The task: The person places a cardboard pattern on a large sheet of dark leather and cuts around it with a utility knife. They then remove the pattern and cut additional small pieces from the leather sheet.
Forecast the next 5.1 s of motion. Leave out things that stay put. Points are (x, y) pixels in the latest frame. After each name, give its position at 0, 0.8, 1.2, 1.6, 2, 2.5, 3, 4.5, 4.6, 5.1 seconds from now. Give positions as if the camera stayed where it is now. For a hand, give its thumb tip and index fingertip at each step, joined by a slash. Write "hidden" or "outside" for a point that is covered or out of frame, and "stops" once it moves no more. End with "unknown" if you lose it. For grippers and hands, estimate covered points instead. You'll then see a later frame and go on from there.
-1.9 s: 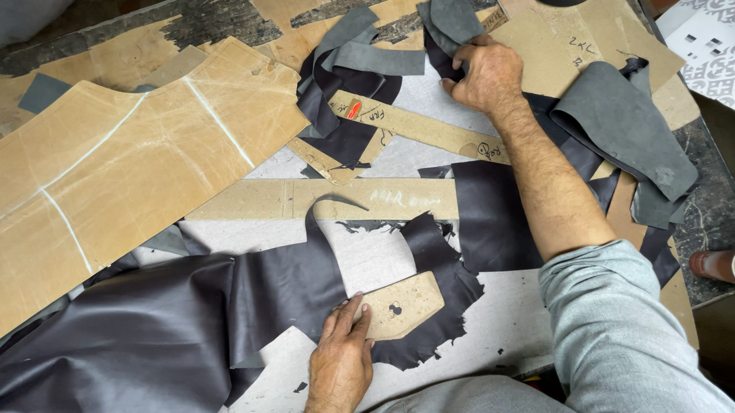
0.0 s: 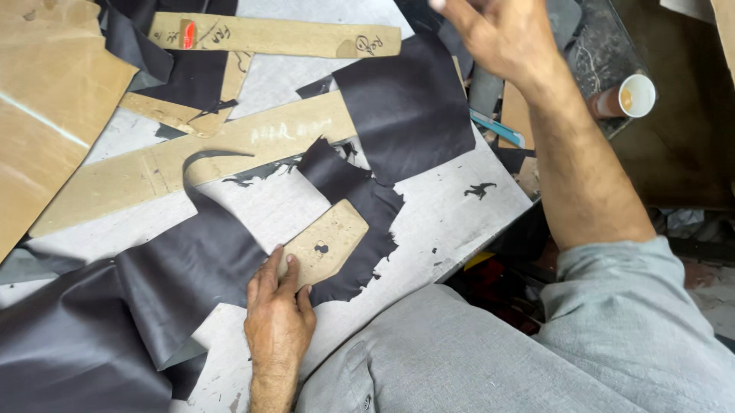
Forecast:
small cardboard pattern with hole: (323, 247) (324, 241) (323, 239) (305, 252) (351, 215) (337, 231) (344, 232) (332, 236) (332, 237) (328, 244)
teal utility knife: (497, 128) (438, 194) (390, 188) (290, 250) (327, 216) (367, 205) (378, 232) hidden hidden (415, 237)
left hand: (306, 291)/(293, 261) (301, 287)/(292, 257) (317, 289)/(317, 253) (322, 283)/(320, 256) (322, 286)/(318, 264) (319, 262)/(338, 223) (320, 254)/(344, 210) (303, 242)/(346, 209) (302, 240)/(343, 208) (318, 231)/(343, 215)
right hand: (450, 6)/(450, 1) (419, 192)/(418, 177) (390, 199)/(384, 185) (301, 250)/(289, 244) (293, 252)/(277, 253) (371, 207)/(367, 195) (374, 224)/(370, 213) (300, 297)/(296, 294) (299, 295)/(294, 296) (371, 256)/(356, 257)

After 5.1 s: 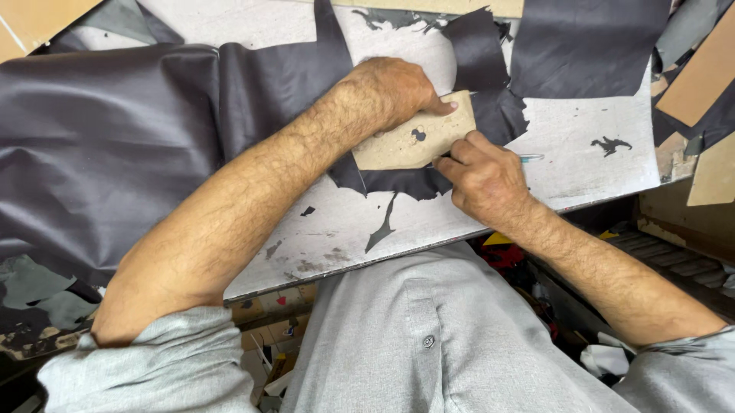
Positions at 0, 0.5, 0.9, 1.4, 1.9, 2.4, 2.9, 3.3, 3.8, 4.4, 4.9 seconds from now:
small cardboard pattern with hole: (417, 135) (435, 135) (435, 131) outside outside outside hidden hidden hidden hidden hidden
teal utility knife: (523, 158) (584, 89) (506, 164) (546, 181) (565, 105) outside (518, 102) (449, 177) (471, 214) (583, 268) (517, 183)
large dark leather sheet: (126, 143) (126, 143) (126, 143) (126, 143) (126, 143) (134, 160) (147, 156) (135, 153) (139, 141) (148, 131) (143, 135)
ragged dark leather offcut: (500, 115) (500, 115) (492, 141) (469, 158) (506, 106) (506, 106) (506, 106) (432, 165) (446, 203) (593, 222) hidden
left hand: (416, 116)/(445, 113) (398, 137)/(448, 111) (419, 157)/(415, 112) outside outside (491, 47)/(483, 52) (403, 9)/outside (377, 59)/(367, 45) (339, 154)/(318, 130) (345, 183)/(332, 153) (336, 180)/(336, 173)
right hand: (458, 164)/(443, 159) (517, 117)/(490, 115) (478, 167)/(487, 136) (459, 186)/(467, 158) (516, 104)/(545, 47) outside unknown

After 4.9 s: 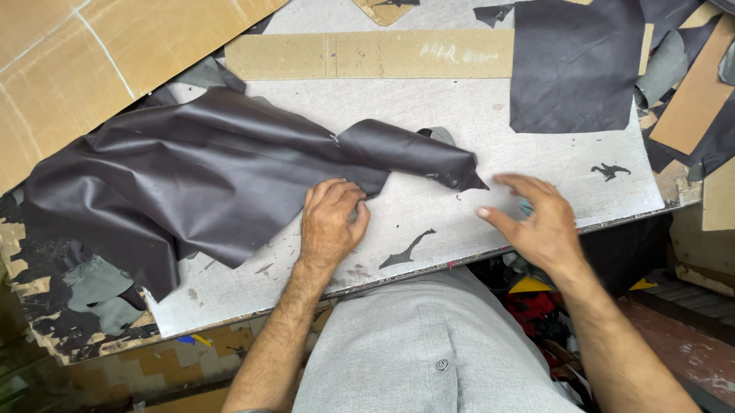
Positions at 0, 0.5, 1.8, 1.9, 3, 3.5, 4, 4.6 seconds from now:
small cardboard pattern with hole: hidden hidden hidden hidden hidden hidden outside (423, 187)
teal utility knife: (525, 206) (488, 184) (500, 121) (502, 123) outside outside (576, 28) (500, 189)
large dark leather sheet: (201, 172) (229, 198) (234, 196) (235, 194) (230, 184) stops
left hand: (360, 203)/(360, 197) (344, 263)/(349, 259) (449, 226)/(436, 156) (456, 192)/(437, 116) unknown
right hand: (484, 218)/(499, 190) (463, 130)/(460, 117) (473, 132)/(490, 112) (473, 127)/(491, 112) outside unknown

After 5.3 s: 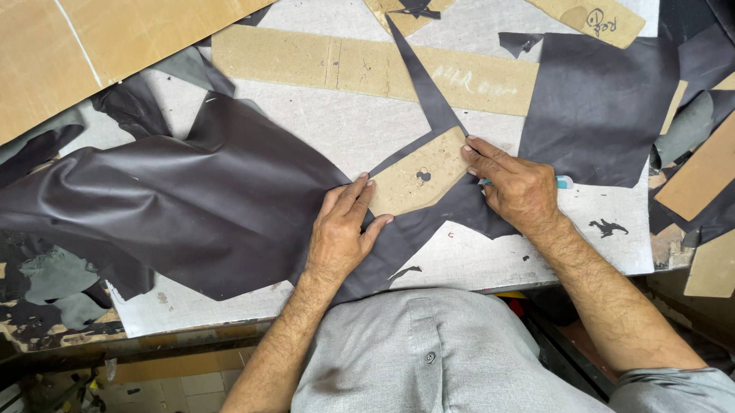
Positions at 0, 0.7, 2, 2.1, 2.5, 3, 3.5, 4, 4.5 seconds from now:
small cardboard pattern with hole: (421, 176) (422, 175) (403, 187) (389, 186) (405, 186) (440, 169) (435, 171) (432, 168) (428, 172)
teal utility knife: (551, 182) (556, 183) (460, 150) (442, 144) (476, 128) (469, 129) (517, 202) (375, 210) hidden
left hand: (390, 223)/(370, 183) (389, 218)/(374, 184) (394, 224)/(403, 194) (394, 225)/(402, 199) (391, 226)/(399, 199) (405, 189)/(438, 156) (411, 171)/(446, 154) (415, 166)/(441, 152) (408, 170)/(440, 156)
right hand: (484, 172)/(467, 153) (490, 167)/(471, 151) (404, 179)/(393, 175) (384, 182)/(380, 177) (435, 158)/(411, 150) (476, 141)/(475, 127) (520, 206)/(515, 194) (367, 209)/(364, 190) (397, 236)/(389, 221)

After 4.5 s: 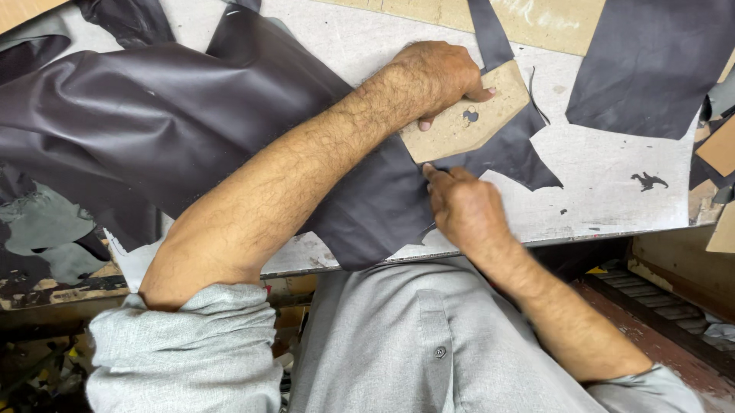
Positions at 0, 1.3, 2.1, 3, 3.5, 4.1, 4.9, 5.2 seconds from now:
small cardboard pattern with hole: (470, 116) (481, 113) (257, 132) (377, 181) (383, 183) (391, 180) stops
teal utility knife: hidden (665, 14) outside (445, 202) (558, 100) (461, 190) (463, 183) (454, 183)
large dark leather sheet: (184, 126) (184, 126) (184, 126) (184, 126) (219, 135) (227, 143) stops
cut dark leather flap piece: hidden hidden (551, 15) (578, 3) stops
left hand: (449, 112)/(482, 99) (438, 119)/(487, 92) (252, 177)/(224, 130) (376, 230)/(348, 190) (369, 236)/(353, 210) (377, 230)/(364, 208) stops
right hand: (436, 183)/(428, 167) (583, 80)/(560, 70) (609, 20)/(631, 2) (433, 197)/(425, 178) (508, 124)/(542, 92) (454, 172)/(440, 167) (457, 164)/(443, 152) (459, 167)/(440, 164)

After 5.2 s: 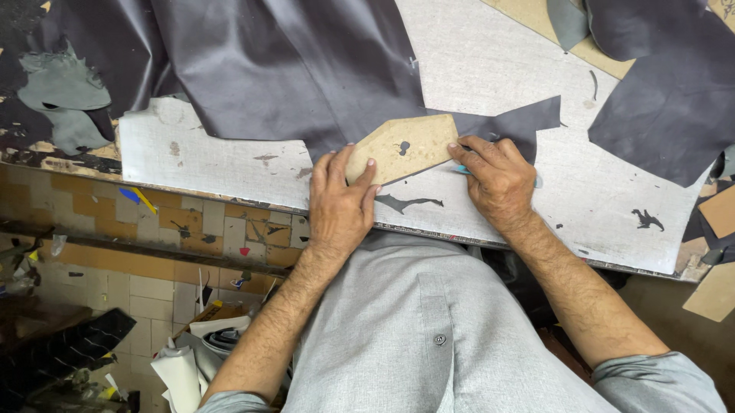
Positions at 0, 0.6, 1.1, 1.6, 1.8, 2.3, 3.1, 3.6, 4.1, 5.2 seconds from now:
small cardboard pattern with hole: (404, 148) (400, 152) (438, 139) (405, 150) (399, 150) (425, 146) (415, 154) (414, 149) (410, 152) (425, 206)
teal utility knife: (462, 169) (412, 135) (410, 113) (490, 114) (478, 110) (474, 134) (474, 203) (345, 186) hidden (548, 122)
left hand: (376, 189)/(375, 167) (382, 192)/(393, 175) (378, 196)/(386, 182) (372, 185)/(394, 154) (370, 181)/(401, 149) (382, 166)/(424, 132) (401, 144)/(427, 135) (387, 148)/(429, 133) (389, 145)/(428, 136) (389, 189)/(389, 124)
right hand: (471, 155)/(455, 146) (434, 144)/(417, 135) (370, 159)/(359, 147) (431, 120)/(427, 121) (425, 125)/(407, 120) (483, 139)/(485, 125) (465, 209)/(464, 192) (345, 180)/(346, 160) (386, 205)/(366, 197) (425, 150)/(443, 113)

